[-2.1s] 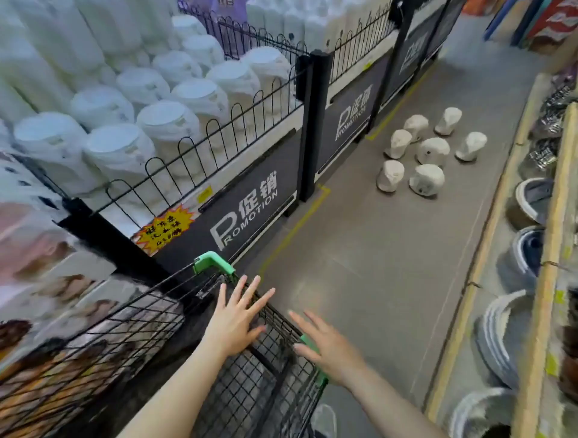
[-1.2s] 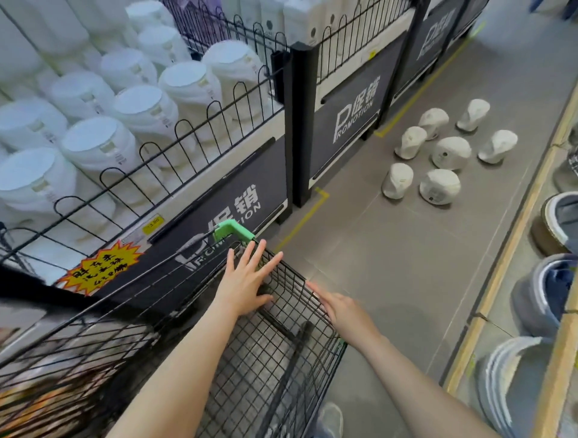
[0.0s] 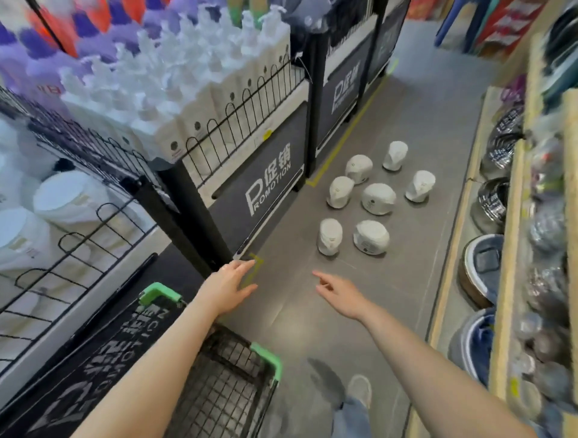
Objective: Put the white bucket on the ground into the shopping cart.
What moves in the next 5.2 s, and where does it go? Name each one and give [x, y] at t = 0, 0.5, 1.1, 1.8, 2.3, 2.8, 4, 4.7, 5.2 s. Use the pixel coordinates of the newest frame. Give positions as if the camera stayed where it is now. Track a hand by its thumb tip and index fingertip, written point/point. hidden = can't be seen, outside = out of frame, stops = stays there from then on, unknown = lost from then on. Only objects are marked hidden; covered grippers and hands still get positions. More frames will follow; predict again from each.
white lidded plastic bucket: [331, 237] [331, 237] [331, 237] [331, 237] [321, 226] [324, 219] [333, 161] [242, 320] outside
left hand: [258, 282]/[256, 256] [367, 209]/[358, 192] [333, 211]/[324, 204] [326, 237]/[317, 225] [320, 231]/[306, 218] [319, 217]/[305, 210] [333, 155]/[285, 149] [243, 333]/[167, 309] outside
right hand: [316, 288]/[311, 272] [428, 216]/[428, 204] [366, 212]/[366, 205] [330, 219]/[328, 210] [328, 228]/[329, 213] [330, 207]/[329, 199] [339, 133]/[328, 121] [250, 285]/[227, 258] outside/[135, 432]

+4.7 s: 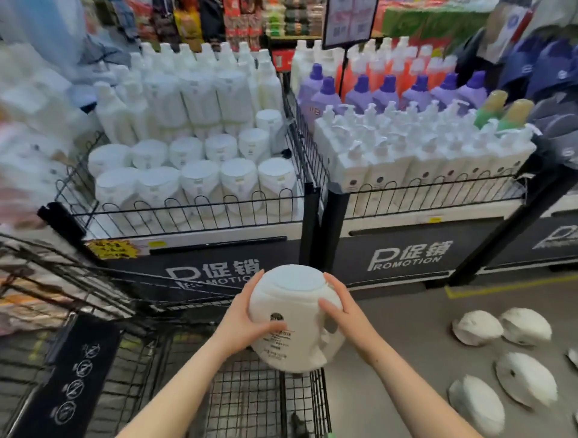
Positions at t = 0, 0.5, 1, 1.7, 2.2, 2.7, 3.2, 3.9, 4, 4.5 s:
black wire shopping cart with green corners: [172, 379] [172, 379] [172, 379] [172, 379] [172, 379] [184, 365] [191, 336] [190, 333] [199, 319] [199, 319]
white lidded plastic bucket: [294, 318] [177, 356] [182, 349] [175, 336] [174, 298] stops
left hand: [289, 325]/[267, 269] [170, 373]/[161, 320] [174, 372]/[166, 324] [163, 356]/[164, 317] [159, 340]/[160, 294] [159, 309]/[164, 264] [166, 275]/[166, 233] [164, 257]/[165, 224] [170, 249]/[173, 227] [351, 273]/[352, 262]
right hand: [318, 301]/[320, 274] [184, 346]/[199, 315] [187, 340]/[195, 328] [175, 337]/[189, 328] [177, 321]/[195, 295] [209, 296]/[210, 268] [214, 261]/[212, 237] [206, 249]/[205, 223] [211, 248]/[212, 227] [374, 304]/[371, 294]

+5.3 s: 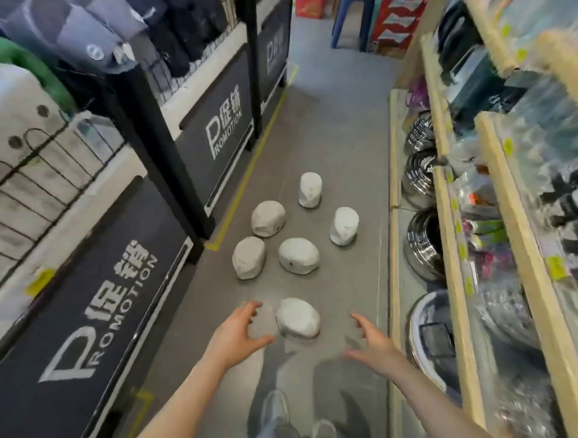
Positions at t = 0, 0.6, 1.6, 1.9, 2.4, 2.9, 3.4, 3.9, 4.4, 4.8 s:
white lidded plastic bucket: [297, 318] [297, 317] [302, 273] [292, 268] outside hidden hidden outside outside outside
left hand: [275, 338]/[262, 304] [291, 328]/[285, 298] [295, 268]/[279, 241] [282, 259]/[252, 220] outside/[59, 422] unknown
right hand: [332, 358]/[348, 316] [304, 339]/[311, 306] [318, 272]/[323, 248] [318, 261]/[321, 223] outside/[198, 381] unknown

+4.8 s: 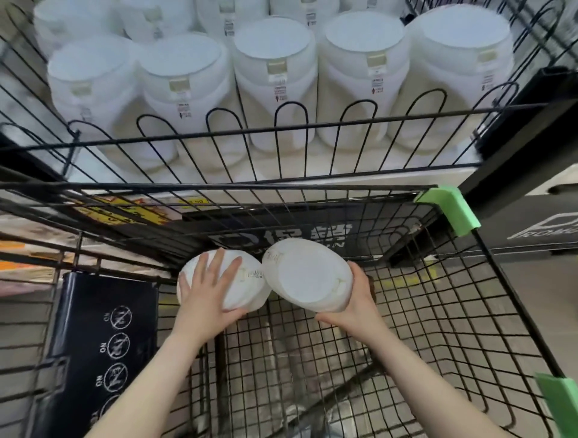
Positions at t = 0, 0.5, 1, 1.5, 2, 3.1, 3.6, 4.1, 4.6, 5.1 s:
left hand: [247, 308]/[238, 257] [346, 257]/[341, 231] outside outside outside outside outside outside unknown
right hand: [316, 318]/[341, 261] [442, 314]/[437, 289] outside outside outside outside outside outside unknown

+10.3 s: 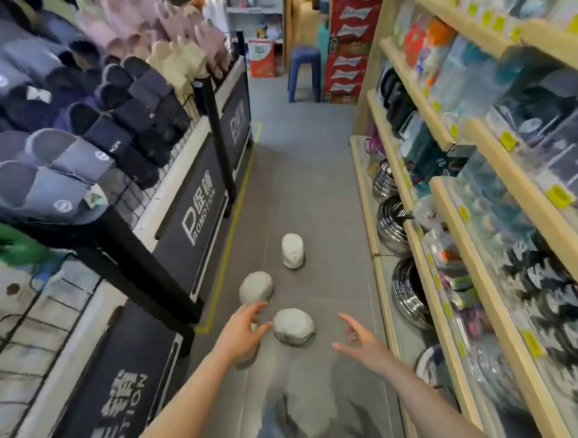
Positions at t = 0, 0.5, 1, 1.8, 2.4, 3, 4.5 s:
white lidded plastic bucket: [294, 326] [294, 326] [294, 322] [297, 282] [280, 265] outside hidden
left hand: [270, 322]/[266, 303] [277, 312]/[271, 294] [291, 335]/[281, 305] [294, 288]/[291, 260] [277, 269]/[255, 220] outside unknown
right hand: [333, 347]/[336, 317] [312, 319]/[318, 296] [298, 340]/[303, 313] [304, 287]/[306, 260] [292, 270]/[291, 222] outside/[158, 421] unknown

